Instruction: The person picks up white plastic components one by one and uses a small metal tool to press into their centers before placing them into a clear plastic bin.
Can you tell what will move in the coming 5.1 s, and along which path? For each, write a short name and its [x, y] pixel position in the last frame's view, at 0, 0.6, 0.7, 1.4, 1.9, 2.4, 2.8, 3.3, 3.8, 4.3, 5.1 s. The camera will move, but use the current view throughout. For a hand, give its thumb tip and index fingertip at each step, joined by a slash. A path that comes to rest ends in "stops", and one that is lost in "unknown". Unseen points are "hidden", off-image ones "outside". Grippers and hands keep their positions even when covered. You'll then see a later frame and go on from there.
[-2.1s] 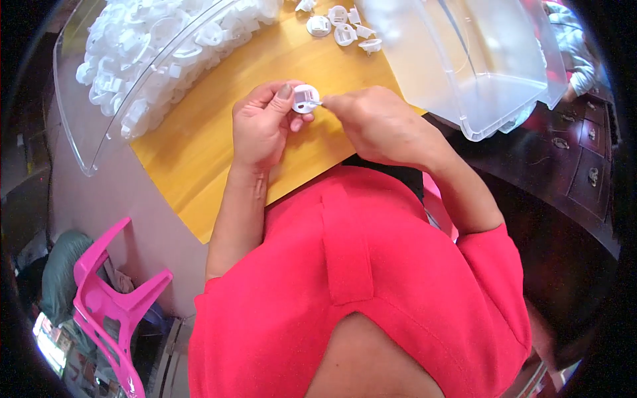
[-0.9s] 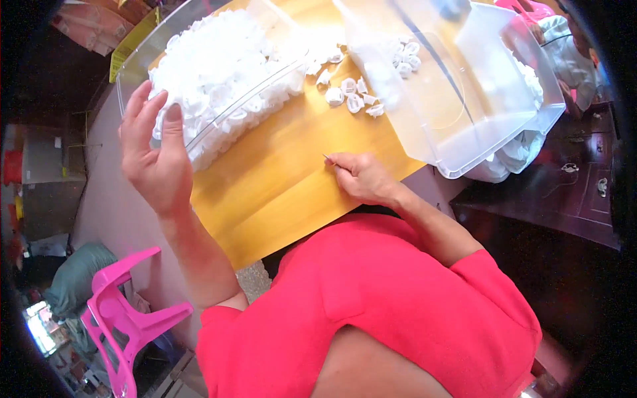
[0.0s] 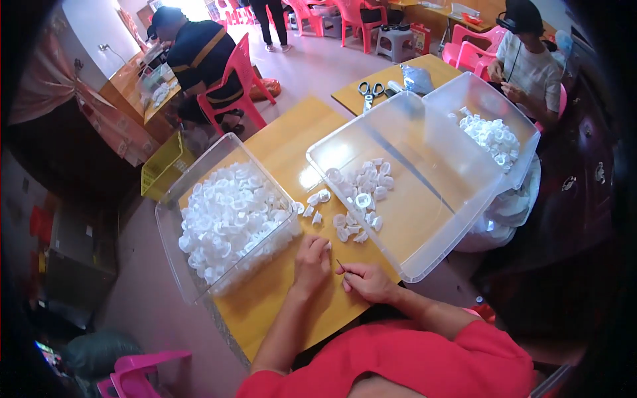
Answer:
small metal tool: [341, 267] [329, 271] [321, 270] [318, 289] [320, 289] [321, 288] [326, 288] stops
round white plastic component: [327, 246] [325, 279] [318, 279] [307, 285] [312, 286] [312, 286] [313, 285] [318, 282] [318, 283] stops
left hand: [325, 250]/[328, 243] [325, 284]/[325, 272] [320, 285]/[318, 272] [294, 283]/[304, 275] [306, 288]/[310, 276] [306, 290]/[311, 276] [306, 288]/[311, 275] [309, 284]/[316, 274] stops
right hand: [346, 277]/[338, 276] [328, 279]/[326, 283] [324, 279]/[322, 285] [333, 297]/[320, 289] [336, 298]/[322, 288] [338, 295]/[320, 286] [335, 293]/[321, 291] [338, 293]/[329, 289] [340, 293]/[333, 283] [339, 294]/[332, 282] [351, 295]/[341, 288]

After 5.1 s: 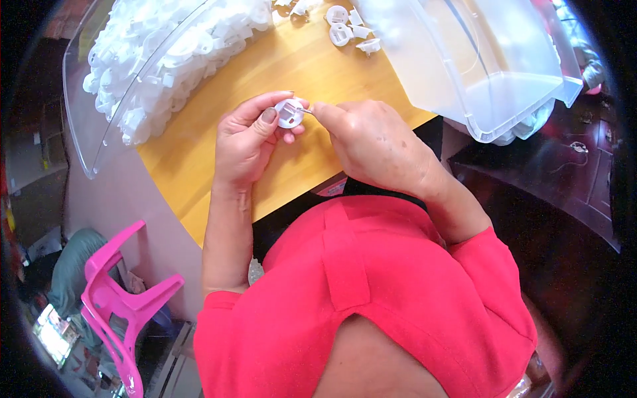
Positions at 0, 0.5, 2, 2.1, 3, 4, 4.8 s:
left hand: [273, 112]/[290, 96] [286, 114]/[295, 97] [282, 112]/[291, 97] [281, 112]/[291, 96] [282, 109]/[283, 91] [297, 109]/[300, 100] [284, 106]/[294, 101]
right hand: [342, 132]/[327, 118] [330, 128]/[328, 121] [325, 129]/[320, 127] [324, 130]/[320, 129] [312, 127]/[305, 131] [328, 139]/[328, 129] [340, 140]/[323, 113]

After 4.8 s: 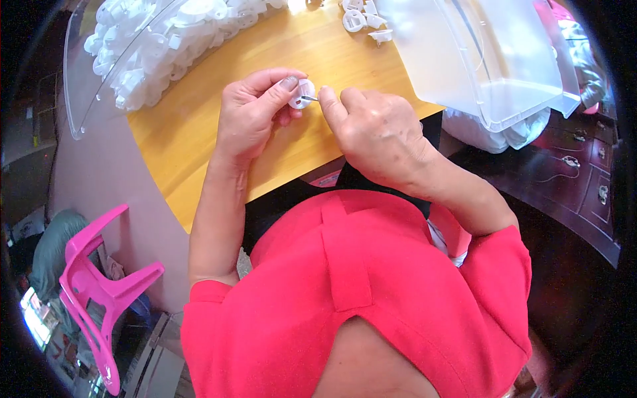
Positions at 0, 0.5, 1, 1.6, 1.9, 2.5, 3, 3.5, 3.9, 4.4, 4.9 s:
small metal tool: [312, 99] [311, 105] [316, 110] [322, 100] [329, 87] [344, 78] [355, 72] [346, 60] [339, 58] [342, 72] [330, 81]
round white plastic component: [302, 94] [306, 100] [311, 104] [298, 95] [241, 58] hidden hidden hidden hidden hidden hidden
round white plastic component: [353, 21] [353, 21] [353, 21] [353, 21] [353, 21] [353, 21] [330, 45] [326, 75] [326, 80] [309, 68] [318, 74]
left hand: [292, 80]/[302, 78] [302, 86]/[309, 89] [307, 93]/[313, 99] [281, 76]/[297, 81] [217, 65]/[220, 44] [348, 17]/outside [338, 56]/[328, 47] [324, 85]/[321, 60] [315, 76]/[320, 62] [302, 80]/[305, 51] [304, 73]/[310, 58]
right hand: [346, 121]/[331, 92] [339, 119]/[336, 103] [342, 127]/[339, 114] [349, 126]/[348, 114] [348, 105]/[339, 95] [352, 99]/[338, 97] [360, 92]/[345, 85] [344, 82]/[332, 86] [341, 78]/[328, 84] [352, 88]/[335, 68] [352, 108]/[337, 81]

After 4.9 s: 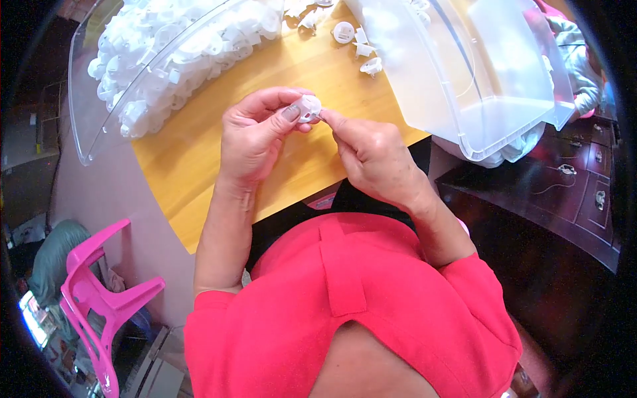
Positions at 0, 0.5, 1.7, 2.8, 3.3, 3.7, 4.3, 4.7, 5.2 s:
round white plastic component: [308, 109] [306, 109] [312, 109] [319, 124] [318, 115] [318, 119] [313, 109] stops
left hand: [294, 109]/[300, 95] [302, 114]/[309, 94] [309, 112]/[313, 92] [316, 125]/[323, 109] [308, 118]/[319, 99] [315, 123]/[320, 103] [309, 112]/[312, 90] [309, 116]/[308, 91] [311, 117]/[308, 91]
right hand: [341, 140]/[326, 115] [343, 135]/[322, 110] [343, 132]/[334, 116] [360, 143]/[350, 131] [356, 140]/[352, 127] [347, 140]/[347, 127] [342, 127]/[330, 123] [332, 128]/[320, 130] [332, 132]/[331, 133]

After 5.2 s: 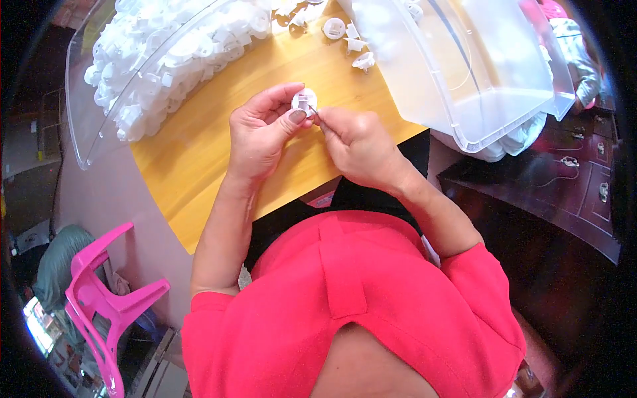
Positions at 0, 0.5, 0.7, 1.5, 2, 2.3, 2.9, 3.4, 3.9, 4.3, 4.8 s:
small metal tool: [317, 114] [319, 112] [319, 113] [319, 115] [319, 117] [318, 118] [329, 120] [337, 121] [337, 139] [338, 143] [345, 142]
round white plastic component: [305, 102] [304, 100] [304, 101] [313, 108] [308, 111] [310, 113] [317, 121] [309, 120] [309, 119] [78, 11] hidden
left hand: [304, 114]/[301, 88] [303, 113]/[302, 87] [303, 113]/[302, 87] [316, 115]/[314, 98] [296, 107]/[308, 94] [302, 110]/[312, 97] [313, 118]/[323, 112] [295, 109]/[311, 105] [294, 109]/[307, 102] unknown
right hand: [326, 129]/[325, 129] [332, 129]/[334, 128] [329, 126]/[331, 127] [336, 133]/[334, 121] [347, 142]/[346, 133] [343, 138]/[344, 130] [341, 140]/[341, 128] [357, 138]/[348, 129] [358, 154]/[346, 145] [357, 158]/[355, 156] [358, 155]/[347, 148]

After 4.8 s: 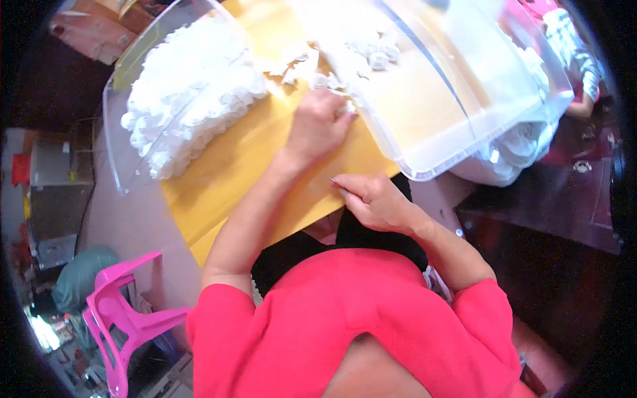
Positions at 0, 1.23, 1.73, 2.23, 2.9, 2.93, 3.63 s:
small metal tool: [335, 182] [305, 118] [286, 139] [297, 141] [297, 144] [297, 144] [301, 131]
round white plastic component: [349, 105] [304, 140] [303, 158] [284, 133] [287, 138] stops
left hand: [350, 116]/[342, 112] [276, 137]/[280, 126] [291, 150]/[302, 144] [273, 140]/[280, 121] [278, 139]/[283, 130] [278, 139]/[284, 130] [285, 142]/[290, 130]
right hand: [347, 193]/[338, 188] [310, 135]/[302, 130] [304, 151]/[305, 148] [316, 157]/[303, 142] [313, 159]/[303, 144] [314, 160]/[304, 144] [321, 150]/[305, 132]

